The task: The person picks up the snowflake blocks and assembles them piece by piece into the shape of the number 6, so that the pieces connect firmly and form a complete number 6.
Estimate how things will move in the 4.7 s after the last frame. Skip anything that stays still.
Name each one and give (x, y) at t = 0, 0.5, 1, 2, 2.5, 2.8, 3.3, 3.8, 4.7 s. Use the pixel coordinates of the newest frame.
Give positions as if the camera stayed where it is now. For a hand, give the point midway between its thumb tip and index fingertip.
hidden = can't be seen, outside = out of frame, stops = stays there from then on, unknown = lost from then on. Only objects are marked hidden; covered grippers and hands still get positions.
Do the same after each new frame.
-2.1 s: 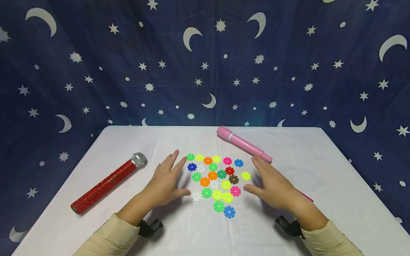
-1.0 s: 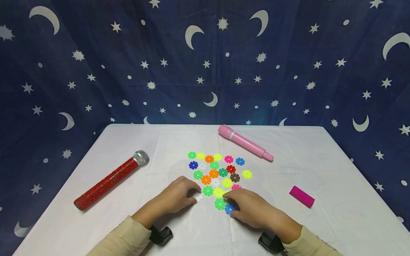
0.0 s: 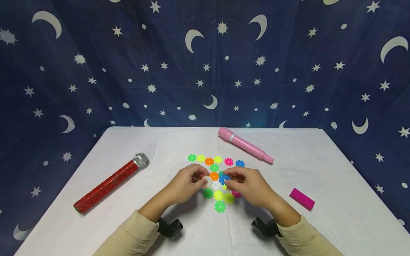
white snowflake block: (208, 181) (209, 174) (209, 171) (210, 172) (209, 176) (208, 176) (206, 175) (202, 173) (202, 174)
blue snowflake block: (224, 179) (220, 173) (219, 174) (219, 174) (217, 176) (216, 176) (214, 173) stops
left hand: (209, 181) (210, 176) (212, 173) (214, 176) (215, 179) (214, 180) (213, 178) (211, 173) (212, 173)
right hand: (225, 181) (223, 175) (222, 175) (222, 177) (222, 179) (221, 180) (220, 179) (224, 183) (229, 199)

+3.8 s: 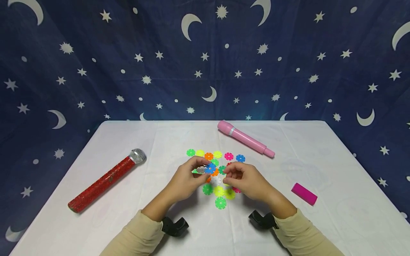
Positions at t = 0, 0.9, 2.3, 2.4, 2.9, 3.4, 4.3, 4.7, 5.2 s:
white snowflake block: (202, 170) (202, 171) (203, 177) (203, 178) (204, 180) (199, 175) (197, 172) (198, 174) (198, 176)
blue snowflake block: (210, 169) (211, 170) (213, 174) (213, 176) (214, 177) (208, 175) stops
yellow snowflake block: (229, 193) (230, 194) (223, 171) (223, 171) (222, 172) (216, 170) stops
pink snowflake block: (237, 188) (237, 188) (237, 188) (237, 188) (237, 188) (237, 188) (237, 187) (238, 187) (232, 171)
left hand: (211, 170) (212, 170) (215, 176) (216, 176) (218, 178) (214, 174) stops
right hand: (225, 180) (230, 195) (226, 175) (226, 175) (224, 177) (229, 173) (237, 188) (239, 190) (231, 174)

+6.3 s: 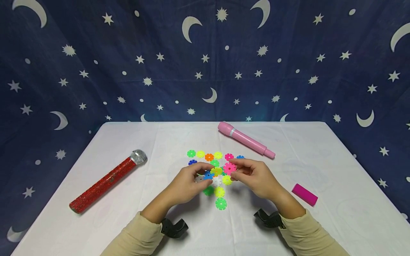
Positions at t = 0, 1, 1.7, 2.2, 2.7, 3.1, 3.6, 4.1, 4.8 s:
white snowflake block: (199, 178) hidden hidden hidden hidden hidden hidden hidden (199, 194)
yellow snowflake block: (217, 171) (217, 170) (216, 173) (215, 174) (214, 172) (208, 170) (206, 169) (206, 172) (207, 174)
pink snowflake block: (229, 169) (229, 170) (225, 173) (223, 174) (222, 172) (217, 169) (215, 168) stops
right hand: (232, 170) (231, 174) (227, 178) (226, 178) (225, 177) (227, 177) (228, 184) (229, 185) (230, 175)

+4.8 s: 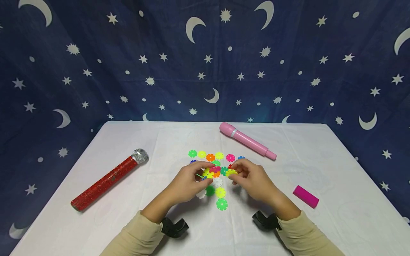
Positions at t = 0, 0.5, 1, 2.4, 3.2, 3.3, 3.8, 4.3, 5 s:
white snowflake block: (201, 194) (203, 196) (202, 195) (200, 198) (194, 199) (193, 199) (193, 200) (197, 205) (199, 208)
blue snowflake block: (204, 178) hidden hidden hidden hidden hidden hidden (198, 197) (200, 199)
yellow snowflake block: (208, 174) (210, 176) (208, 176) (205, 177) (201, 177) (200, 177) (201, 177) hidden hidden
pink snowflake block: (215, 169) (217, 172) (216, 171) (213, 175) (208, 176) stops
yellow snowflake block: (231, 174) (230, 170) (227, 169) (222, 172) (217, 174) stops
brown snowflake block: (237, 176) (237, 176) (237, 176) (237, 176) (237, 176) (236, 176) (238, 181) (225, 173) (224, 174)

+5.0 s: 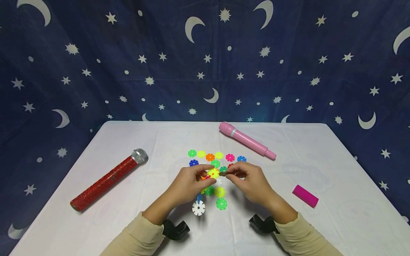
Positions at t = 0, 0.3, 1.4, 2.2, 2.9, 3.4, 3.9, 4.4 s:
white snowflake block: (199, 208) (198, 208) (197, 208) (201, 204) (202, 206) (202, 207) (207, 206) (205, 212)
yellow snowflake block: (213, 173) (213, 173) (213, 175) (205, 168) (205, 170) (204, 170) (201, 172) (205, 175)
brown snowflake block: (223, 174) (223, 174) (221, 175) (213, 165) (214, 167) (212, 167) (209, 167) (213, 170)
yellow snowflake block: (220, 192) (220, 192) (220, 192) (220, 192) (219, 194) (221, 195) (225, 191) (226, 175)
left hand: (216, 176) (216, 176) (216, 178) (211, 170) (211, 172) (211, 172) (210, 172) (213, 177)
right hand: (227, 177) (227, 176) (223, 179) (222, 194) (218, 195) (221, 194) (226, 190) (227, 176)

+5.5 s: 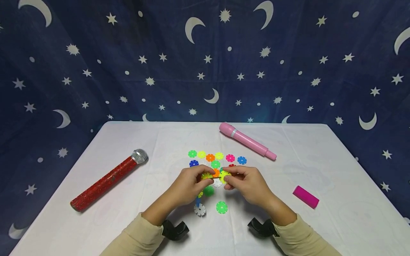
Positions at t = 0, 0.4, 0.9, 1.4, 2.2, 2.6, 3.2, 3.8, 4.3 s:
white snowflake block: (200, 210) (199, 212) (206, 201) (211, 202) (198, 209) (202, 215) (203, 222) (205, 223) (208, 223)
blue snowflake block: (198, 202) (198, 203) (200, 194) (205, 196) (194, 200) (197, 204) (199, 212) (200, 213) (203, 213)
yellow snowflake block: (200, 194) (199, 195) (195, 185) (198, 189) (191, 191) (193, 195) (195, 202) (195, 203) (198, 204)
pink snowflake block: hidden hidden hidden (197, 180) hidden hidden (196, 195) (197, 196) (200, 197)
yellow snowflake block: (206, 176) (206, 178) (194, 165) (193, 167) hidden hidden hidden hidden hidden
brown snowflake block: (215, 177) (216, 177) (202, 159) (202, 161) (200, 166) (201, 168) (205, 174) hidden hidden
yellow snowflake block: (225, 176) (223, 176) (208, 155) (206, 157) (207, 163) (210, 167) (213, 172) stops
green snowflake block: (222, 207) (222, 207) (222, 207) (221, 204) (222, 201) (224, 173) stops
left hand: (216, 180) (216, 180) (203, 164) (203, 167) (206, 164) (210, 168) (214, 174) stops
right hand: (224, 176) (224, 175) (220, 202) (223, 206) (225, 202) (227, 178) (226, 175) stops

